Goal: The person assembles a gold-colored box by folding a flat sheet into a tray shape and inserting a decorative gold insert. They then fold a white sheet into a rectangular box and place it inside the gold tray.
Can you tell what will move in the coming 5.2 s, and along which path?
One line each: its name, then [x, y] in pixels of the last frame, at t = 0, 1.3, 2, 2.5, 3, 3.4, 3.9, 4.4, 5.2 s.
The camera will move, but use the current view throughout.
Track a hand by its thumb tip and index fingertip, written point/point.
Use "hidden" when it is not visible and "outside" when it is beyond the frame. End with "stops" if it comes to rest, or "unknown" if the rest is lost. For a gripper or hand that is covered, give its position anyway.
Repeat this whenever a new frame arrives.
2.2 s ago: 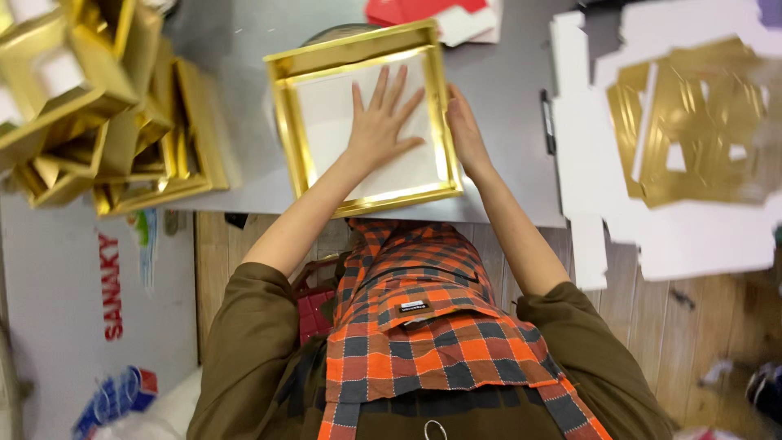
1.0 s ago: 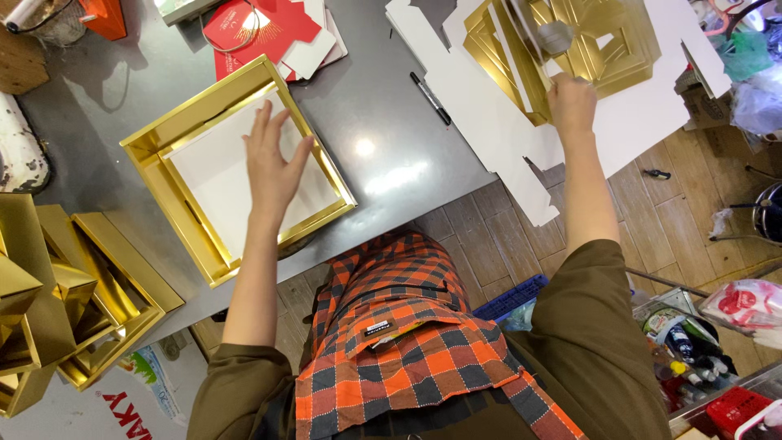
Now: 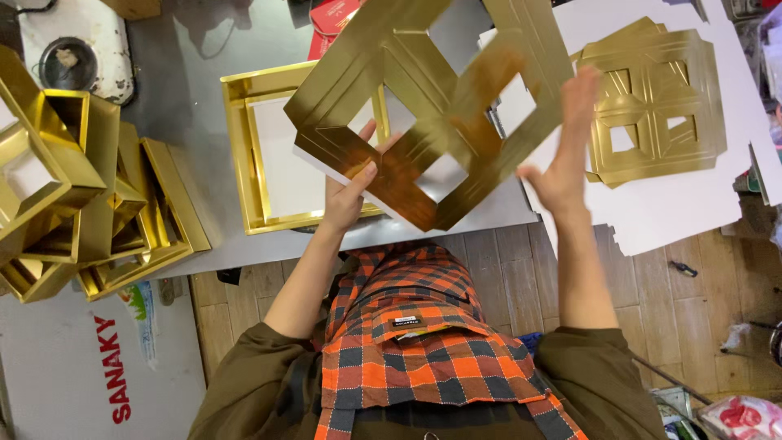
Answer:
gold insert sheet with four windows: [430, 108] [282, 248] [305, 245] [260, 224] [266, 261] [294, 263] [310, 255] [290, 222] [282, 255]
left hand: [374, 169]/[373, 138] [374, 182]/[358, 147] [345, 183]/[327, 191] [299, 126]/[254, 85] [375, 164]/[352, 122] [349, 159]/[338, 139] [328, 166]/[308, 163] [279, 117]/[251, 105] [382, 170]/[355, 112]
right hand: [520, 178]/[560, 88] [389, 152]/[390, 149] [407, 150]/[412, 134] [400, 130]/[401, 134] [383, 144]/[383, 111] [407, 122]/[414, 129] [429, 115]/[434, 122] [455, 102]/[454, 113] [391, 144]/[396, 118]

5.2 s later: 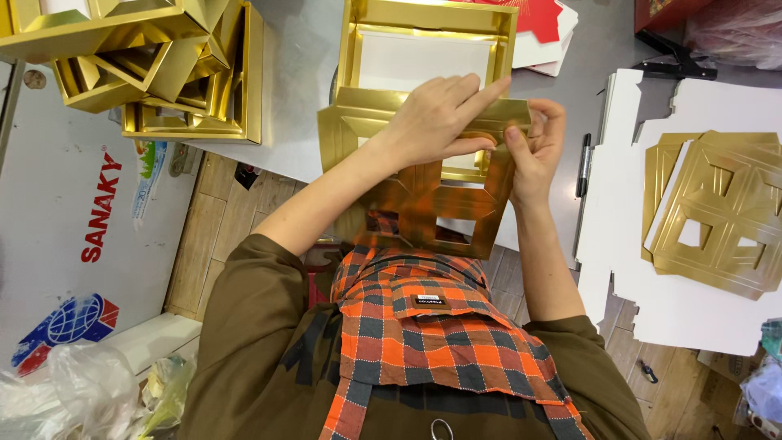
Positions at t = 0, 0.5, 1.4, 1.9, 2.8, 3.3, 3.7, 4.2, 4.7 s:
gold insert sheet with four windows: [423, 183] [434, 195] [460, 172] [387, 166] [432, 194] stops
left hand: [492, 149]/[506, 80] [473, 133]/[461, 110] [439, 85]/[435, 66] [465, 102]/[472, 74] [474, 124]/[474, 102] [437, 132]/[435, 107] [412, 126]/[394, 115] [416, 134]/[426, 106] [417, 115]/[416, 112]
right hand: [508, 128]/[524, 106] [533, 125]/[530, 125] [589, 126]/[575, 129] [476, 159]/[483, 130] [533, 125]/[520, 128] [537, 124]/[522, 129] [538, 129]/[522, 136] [489, 156]/[507, 122] [481, 141]/[492, 125]

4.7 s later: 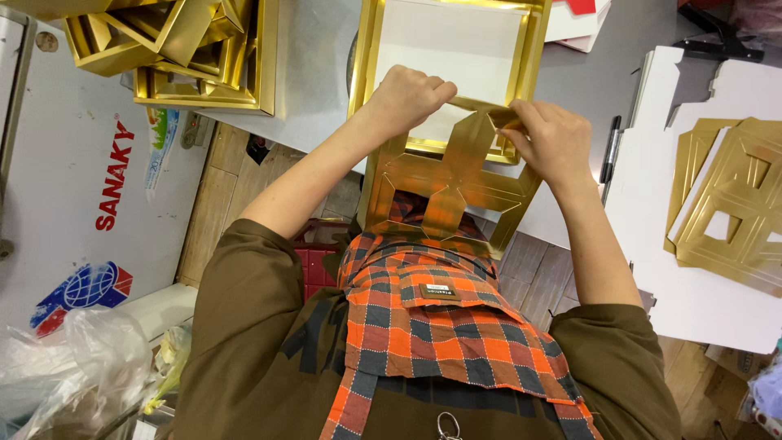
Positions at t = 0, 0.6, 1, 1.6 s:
gold insert sheet with four windows: [452, 183] [457, 180] [410, 148] [427, 150]
left hand: [438, 97]/[438, 94] [465, 96]/[461, 75] [433, 39]/[410, 33] [476, 103]/[474, 39]
right hand: [503, 127]/[517, 111] [523, 107]/[520, 98] [497, 133]/[505, 120] [503, 99]/[516, 84]

